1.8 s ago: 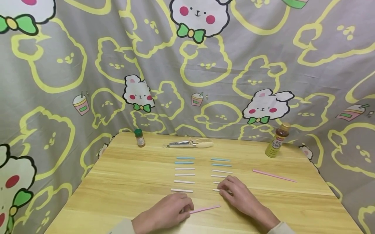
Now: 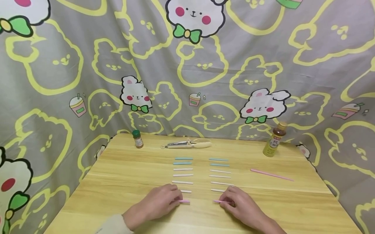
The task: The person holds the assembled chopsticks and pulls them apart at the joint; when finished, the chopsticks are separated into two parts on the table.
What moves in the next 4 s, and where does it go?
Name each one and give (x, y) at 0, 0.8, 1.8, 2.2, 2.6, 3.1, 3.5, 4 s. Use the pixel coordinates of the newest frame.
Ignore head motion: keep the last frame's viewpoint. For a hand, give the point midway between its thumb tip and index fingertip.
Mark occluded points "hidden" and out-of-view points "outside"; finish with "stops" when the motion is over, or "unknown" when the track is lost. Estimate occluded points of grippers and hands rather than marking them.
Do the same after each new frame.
pink chopstick half: (261, 172) (261, 172) (261, 172) (258, 170) (227, 184) (201, 198) (198, 198) hidden
pink chopstick half: (283, 178) (283, 178) (281, 177) (275, 177) (245, 186) (218, 199) (215, 197) hidden
left hand: (180, 205) (181, 205) (180, 205) (180, 205) (186, 195) (201, 197) (199, 201) unknown
right hand: (220, 206) (222, 200) (273, 176) (268, 177) (238, 187) (214, 201) (210, 200) unknown

